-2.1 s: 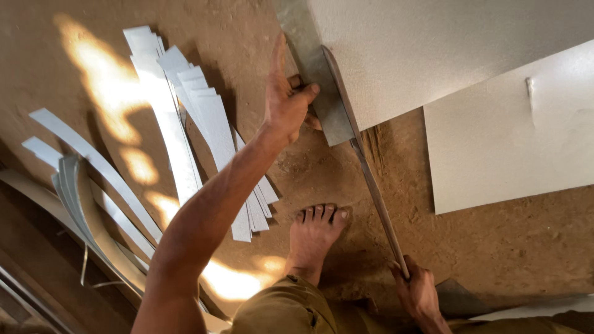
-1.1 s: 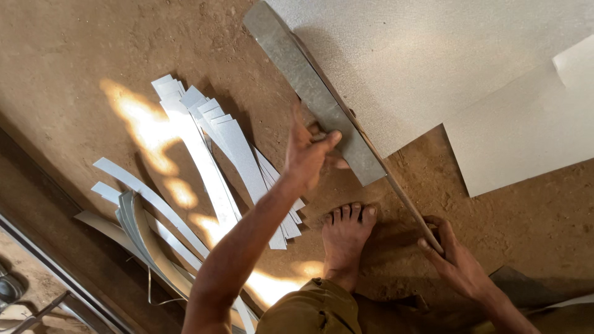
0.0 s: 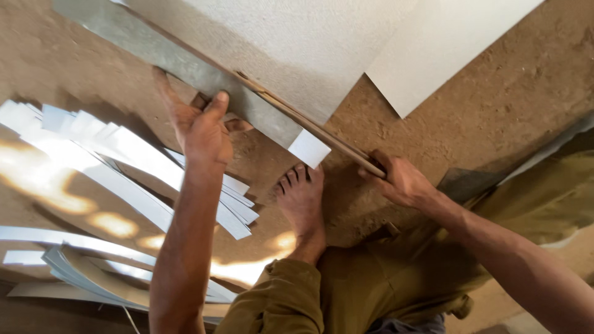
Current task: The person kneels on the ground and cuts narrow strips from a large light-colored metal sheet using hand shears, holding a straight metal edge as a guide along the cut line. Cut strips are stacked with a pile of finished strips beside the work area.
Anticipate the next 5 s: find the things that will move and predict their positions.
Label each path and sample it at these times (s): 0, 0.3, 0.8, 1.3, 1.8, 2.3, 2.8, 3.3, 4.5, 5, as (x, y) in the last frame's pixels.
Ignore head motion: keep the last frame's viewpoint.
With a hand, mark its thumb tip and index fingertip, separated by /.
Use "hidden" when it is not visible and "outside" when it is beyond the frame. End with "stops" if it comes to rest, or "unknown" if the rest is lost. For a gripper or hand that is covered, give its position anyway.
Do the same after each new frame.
large iron hand shears: (265, 95) (270, 89) (259, 91) (226, 107) hidden hidden hidden hidden (318, 103) (319, 102)
large light-colored metal sheet: (288, 37) (303, 12) (315, 16) (260, 0) (278, 51) (281, 58) (279, 57) (283, 48) outside outside
dark gray metal guide strip: (181, 65) (200, 67) (166, 92) (130, 154) (152, 158) (213, 113) (217, 111) (213, 108) (188, 42) (196, 46)
left hand: (223, 97)/(158, 77) (236, 92)/(196, 77) (210, 125)/(206, 118) (186, 174)/(135, 173) (182, 174)/(176, 172) (248, 138)/(197, 126) (257, 138)/(209, 126) (264, 140)/(212, 124) (161, 39)/(90, 23) (179, 47)/(96, 28)
right hand: (364, 173)/(373, 168) (367, 167)/(371, 158) (360, 164)/(375, 156) (316, 103)/(319, 122) (317, 163)/(319, 154) (313, 169)/(283, 149) (311, 163)/(285, 153) (317, 164)/(292, 151) (421, 197)/(417, 190) (414, 196)/(411, 184)

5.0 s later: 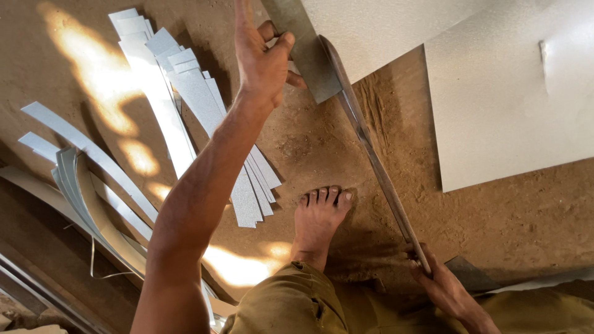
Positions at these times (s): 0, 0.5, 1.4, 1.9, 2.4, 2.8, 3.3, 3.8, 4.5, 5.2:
large iron hand shears: (366, 141) (366, 138) (357, 139) (356, 138) (350, 129) (345, 123) (341, 130) (333, 129) (333, 129) (333, 124)
large light-colored metal sheet: (390, 23) (401, 10) (431, 32) (427, 31) (426, 51) (433, 53) (446, 44) (446, 44) outside outside
dark gray metal guide strip: (302, 45) (299, 32) (303, 66) (286, 33) (285, 45) (290, 55) (227, 62) (211, 77) (147, 138) (147, 194)
bundle of cut metal strips: (200, 111) (200, 111) (200, 111) (200, 111) (200, 111) (200, 111) (200, 111) (200, 111) (200, 111) (232, 117)
left hand: (288, 39)/outside (291, 40)/outside (322, 119)/(282, 72) (294, 69)/(250, 22) (304, 98)/(263, 56) (307, 103)/(267, 62) (256, 120)/(213, 75) (256, 133)/(207, 117) (195, 179)/(159, 170) (265, 104)/(234, 97)
right hand: (409, 265)/(409, 252) (408, 245)/(418, 254) (402, 244)/(406, 233) (394, 240)/(401, 243) (395, 236)/(402, 231) (393, 228)/(398, 222) (393, 230)/(408, 229) (403, 199)/(410, 197) (409, 130)/(405, 137) (392, 176)/(392, 183)

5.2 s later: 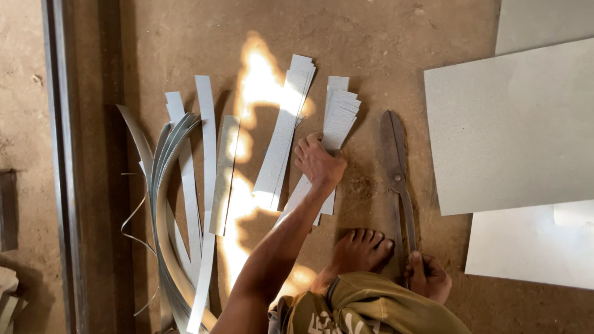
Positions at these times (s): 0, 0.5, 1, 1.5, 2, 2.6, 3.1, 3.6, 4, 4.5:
bundle of cut metal strips: (325, 148) (336, 155) (287, 133) (286, 133) (309, 158) (375, 185) (348, 179) (390, 151) (376, 176) (371, 180)
left hand: (338, 154)/(317, 139) (347, 160)/(328, 139) (299, 140)/(283, 114) (288, 145)/(273, 127) (314, 168)/(307, 142) (373, 193)/(374, 155) (353, 178)/(349, 168) (369, 207)/(371, 167) (366, 219)/(374, 199) (360, 220)/(363, 199)
right hand: (416, 251)/(412, 259) (411, 249)/(412, 255) (410, 249)/(410, 257) (406, 251)/(407, 256) (360, 212)/(367, 201) (336, 203)/(349, 156) (326, 180)/(344, 169) (364, 149)/(383, 151) (388, 160)/(408, 154) (374, 199)/(384, 187)

